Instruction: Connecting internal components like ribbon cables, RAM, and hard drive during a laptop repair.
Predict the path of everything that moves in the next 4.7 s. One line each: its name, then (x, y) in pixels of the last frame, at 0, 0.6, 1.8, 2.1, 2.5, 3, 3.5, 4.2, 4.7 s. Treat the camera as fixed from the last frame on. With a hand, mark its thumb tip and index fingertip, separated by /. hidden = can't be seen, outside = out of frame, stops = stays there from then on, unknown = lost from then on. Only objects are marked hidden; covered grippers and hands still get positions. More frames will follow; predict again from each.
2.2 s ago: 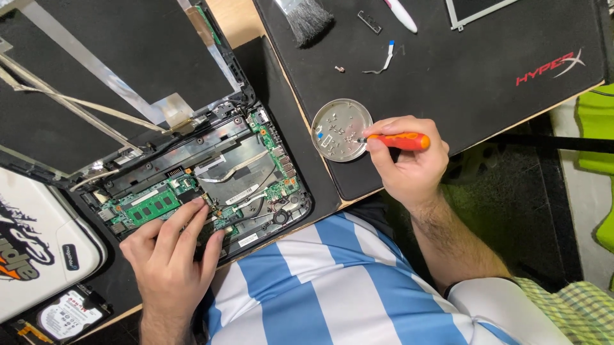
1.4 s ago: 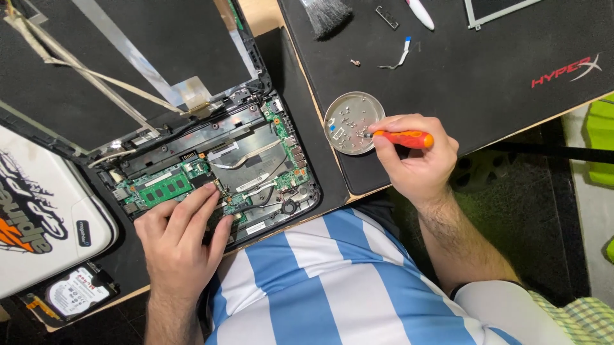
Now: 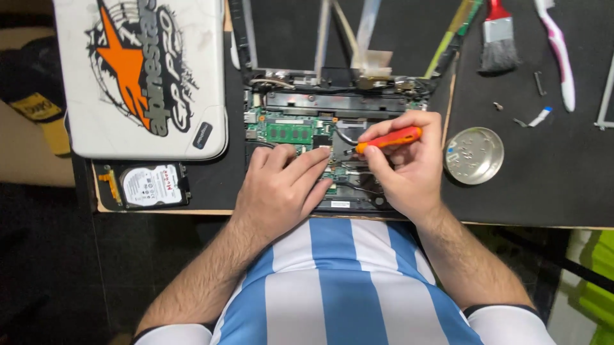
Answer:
orange-handled screwdriver: (387, 140) (381, 138) (377, 142) (374, 143) (333, 150) hidden hidden hidden hidden
left hand: (331, 176)/(326, 160) (329, 177)/(323, 160) (329, 178)/(323, 164) (327, 176)/(323, 163) (325, 179)/(322, 165) (317, 174)/(312, 174) (315, 173)/(316, 167) (318, 179)/(320, 163) (318, 178)/(311, 177)
right hand: (368, 145)/(400, 124) (364, 142)/(392, 124) (360, 147)/(386, 128) (360, 148)/(385, 131) (344, 149)/(344, 153) (313, 161)/(352, 159) (360, 143)/(348, 152) (335, 146)/(355, 158) (351, 145)/(345, 152)

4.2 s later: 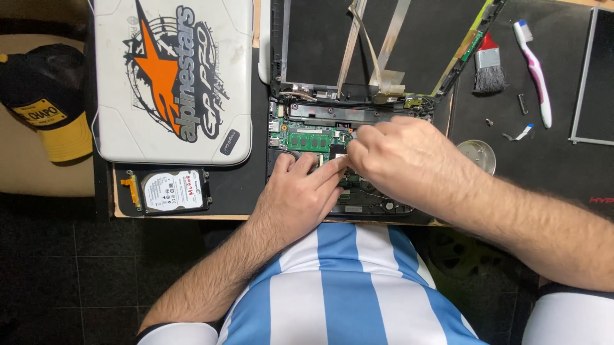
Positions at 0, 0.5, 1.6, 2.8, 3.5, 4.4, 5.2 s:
left hand: (338, 183)/(341, 168) (339, 182)/(332, 182) (341, 181)/(340, 172) (346, 182)/(344, 173) (346, 183)/(345, 173) (354, 164)/(346, 163) (346, 173)/(336, 168)
right hand: (357, 152)/(375, 163) (370, 152)/(366, 157) (372, 156)/(369, 164) (361, 147)/(369, 154) (366, 171)/(365, 162) (365, 165)/(367, 165) (361, 155)/(364, 155)

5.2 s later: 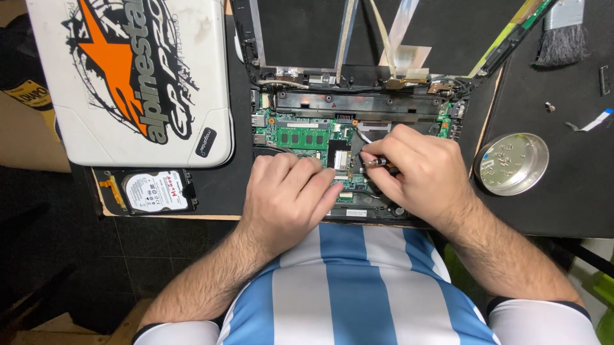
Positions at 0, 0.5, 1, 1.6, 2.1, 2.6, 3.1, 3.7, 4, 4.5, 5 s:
left hand: (343, 181)/(332, 173) (356, 203)/(345, 169) (361, 206)/(349, 162) (364, 207)/(349, 163) (365, 201)/(350, 161) (361, 200)/(345, 164) (362, 199)/(349, 164) stops

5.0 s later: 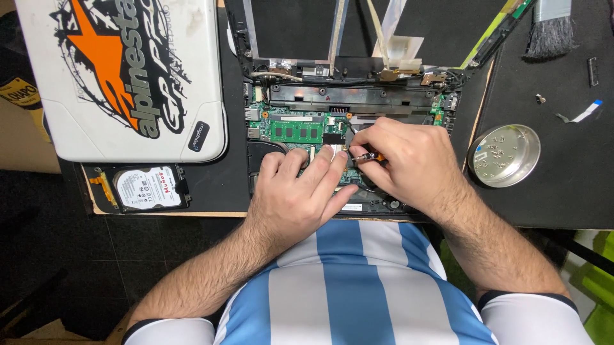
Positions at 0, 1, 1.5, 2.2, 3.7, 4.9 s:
orange-handled screwdriver: (370, 157) (366, 155) (372, 156) (373, 153) (556, 176) (554, 175)
left hand: (356, 188)/(343, 157) (360, 191)/(344, 153) (360, 192)/(344, 154) (362, 193)/(345, 155) (302, 206)/(282, 207) (295, 213)/(268, 216)
right hand: (354, 147)/(358, 146) (353, 143)/(356, 140) (361, 151)/(365, 145) (358, 146)/(363, 144) (563, 163)/(571, 165) (420, 187)/(428, 178)

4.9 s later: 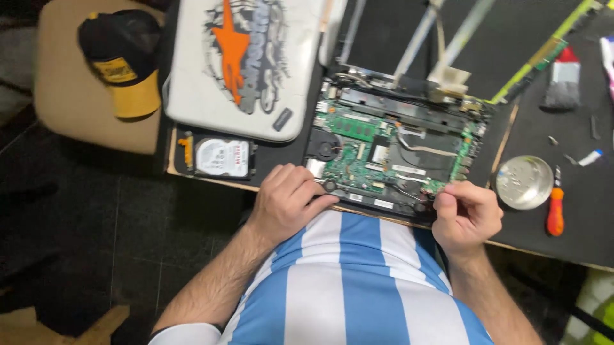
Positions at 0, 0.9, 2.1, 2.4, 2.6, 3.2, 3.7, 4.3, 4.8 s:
dark hinged laptop lid: (446, 43) (446, 43) (451, 29) (447, 93) (443, 120) (438, 117) stops
white laptop palmrest cover: hidden outside outside outside outside outside (444, 5) (528, 103) (361, 205)
left hand: (340, 197)/(317, 195) (305, 145)/(293, 143) (326, 1)/outside (283, 41)/(331, 77) (336, 70)/(330, 113) outside (336, 18)/outside (314, 182)/(325, 122) (303, 108)/(316, 50)
right hand: (446, 194)/(452, 189) (444, 194)/(448, 189) (522, 136)/(541, 87) (596, 145)/(520, 116) (590, 133)/(506, 143) outside (533, 57)/(532, 50) outside (419, 238)/(416, 230)

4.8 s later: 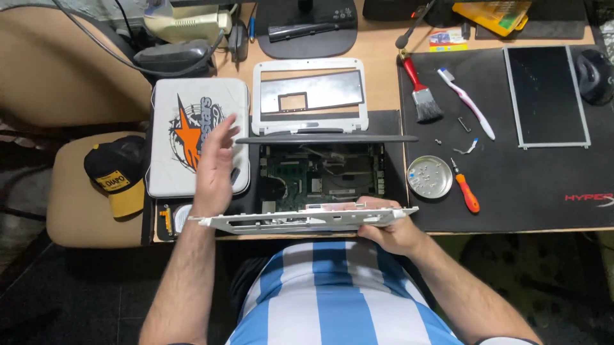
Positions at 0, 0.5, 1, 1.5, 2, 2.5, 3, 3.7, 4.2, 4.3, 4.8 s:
dark hinged laptop lid: (326, 141) (323, 108) (308, 122) stops
white laptop palmrest cover: (305, 219) (301, 228) (319, 216) (331, 160) (365, 194) (415, 157) (413, 156) (422, 162) (429, 166) (429, 167) (397, 163)
left hand: (223, 148)/(233, 118) (229, 107)/(253, 128) (233, 89)/(251, 103) (256, 189)/(251, 176) (294, 227)/(291, 221) (215, 187)/(217, 183) (237, 211)/(240, 202) (273, 226)/(277, 217) (274, 227)/(280, 219) (274, 228)/(280, 220) (302, 220)/(298, 185)
right hand: (347, 227)/(348, 225) (348, 228)/(343, 223) (364, 226)/(351, 207) (379, 189)/(370, 183) (356, 259)/(375, 219) (399, 210)/(427, 183) (413, 196)/(433, 177) unknown

